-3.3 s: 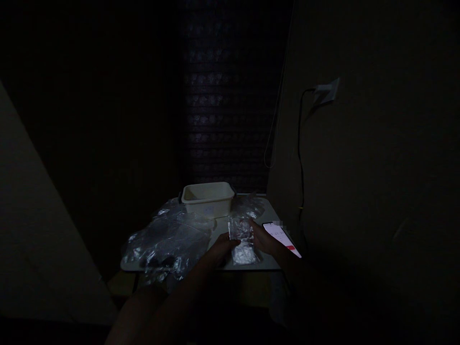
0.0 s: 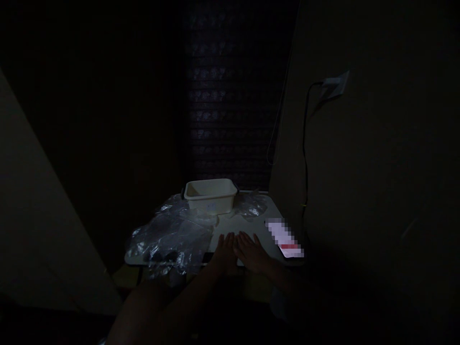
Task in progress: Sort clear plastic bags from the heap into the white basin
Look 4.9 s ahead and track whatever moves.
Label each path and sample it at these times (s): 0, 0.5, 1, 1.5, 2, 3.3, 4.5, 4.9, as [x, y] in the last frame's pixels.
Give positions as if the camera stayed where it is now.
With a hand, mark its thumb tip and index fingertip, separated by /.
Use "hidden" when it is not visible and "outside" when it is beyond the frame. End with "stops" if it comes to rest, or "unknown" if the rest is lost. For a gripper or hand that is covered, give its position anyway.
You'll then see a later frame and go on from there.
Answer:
small folded clear plastic bag: hidden hidden hidden hidden [241, 244] [226, 221] [225, 224] [230, 214]
left hand: [247, 272]/[240, 240] [246, 272]/[240, 240] [246, 273]/[240, 240] [246, 273]/[241, 240] [246, 271]/[238, 239] [223, 221]/[222, 220] [221, 224]/[220, 222] [196, 198]/[194, 198]

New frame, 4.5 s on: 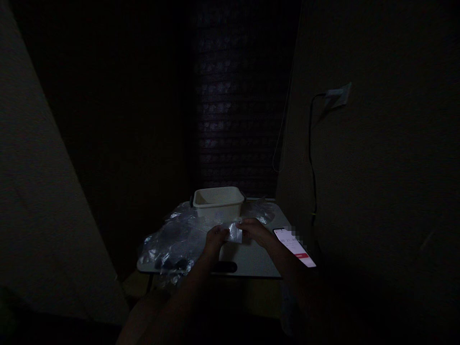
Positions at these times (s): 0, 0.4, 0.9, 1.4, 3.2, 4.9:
small folded clear plastic bag: [234, 233] [237, 222] [225, 193] [207, 208] [209, 202] [209, 202]
flat clear plastic bag: [259, 212] [259, 212] [259, 212] [259, 212] hidden [240, 231]
left hand: [230, 232]/[228, 230] [205, 207]/[203, 206] [199, 205]/[192, 202] [197, 214]/[190, 206] [217, 231]/[220, 231] [232, 217]/[232, 221]
right hand: [237, 226]/[238, 230] [241, 217]/[242, 220] [231, 191]/[233, 193] [214, 205]/[217, 206] unknown

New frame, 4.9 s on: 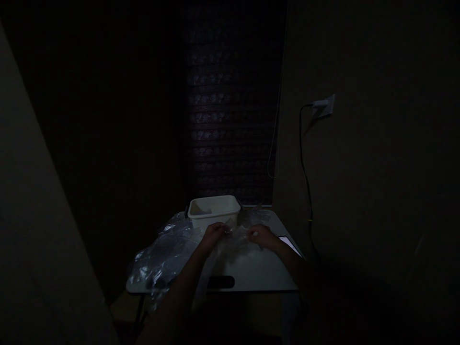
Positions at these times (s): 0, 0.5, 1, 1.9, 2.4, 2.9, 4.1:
flat clear plastic bag: [237, 241] [240, 241] [238, 249] [238, 245] [238, 246] [240, 247] [239, 258]
left hand: [228, 227]/[229, 231] [208, 217]/[224, 224] [226, 235]/[227, 226] [223, 224]/[228, 228] stops
right hand: [249, 238]/[246, 238] [249, 226]/[249, 230] [248, 226]/[246, 231] [249, 230]/[244, 225] [250, 228]/[249, 225] [253, 227]/[252, 220] [262, 238]/[260, 229]

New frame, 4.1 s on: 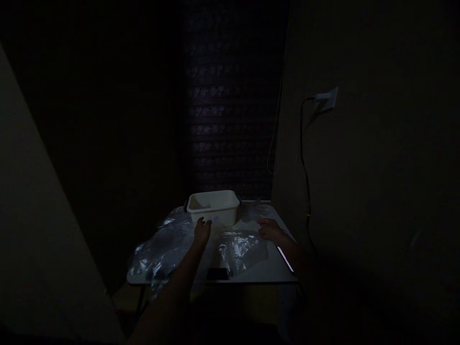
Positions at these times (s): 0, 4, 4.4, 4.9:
flat clear plastic bag: [238, 251] [248, 249] stops

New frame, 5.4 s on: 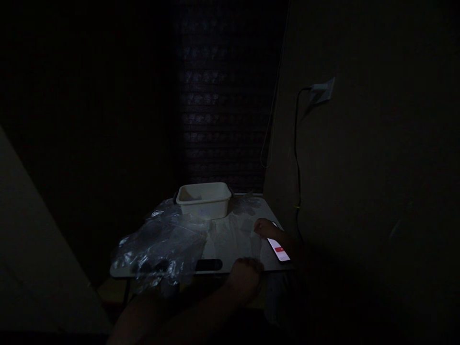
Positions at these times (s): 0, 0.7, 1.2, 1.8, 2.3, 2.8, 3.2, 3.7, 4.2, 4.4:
left hand: [260, 281]/[259, 274] [260, 282]/[260, 275] [260, 282]/[259, 275] [260, 282]/[258, 275] [259, 281]/[257, 274] [259, 281]/[257, 273] [260, 281]/[258, 273] [258, 282]/[254, 274] [255, 272]/[254, 264] [261, 282]/[261, 258]
right hand: [257, 231]/[255, 230] [260, 231]/[257, 229] [260, 235]/[255, 234] [250, 239]/[249, 233] [256, 235]/[251, 228] [261, 234]/[256, 228] [251, 232]/[248, 224] [243, 232]/[241, 226] [239, 225]/[237, 227] [243, 228]/[242, 230]

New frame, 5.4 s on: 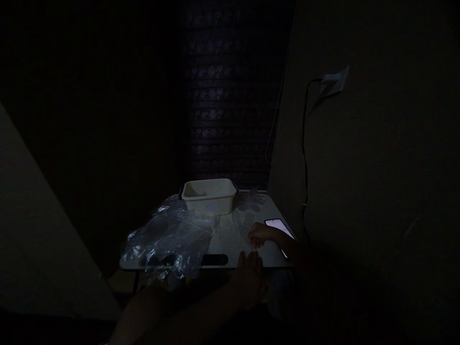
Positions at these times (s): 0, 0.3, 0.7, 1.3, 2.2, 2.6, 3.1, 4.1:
left hand: [270, 284]/[263, 261] [272, 284]/[266, 263] [271, 283]/[267, 263] [272, 288]/[268, 269] [234, 238]/[229, 237] [226, 236]/[221, 238] [221, 227]/[221, 231] [221, 220]/[223, 227]
right hand: [251, 239]/[252, 245] [252, 232]/[252, 237] [247, 229]/[244, 233] [247, 225]/[244, 228] [248, 231]/[245, 235] [246, 236]/[236, 234] [235, 239]/[228, 238] [231, 236]/[229, 236]

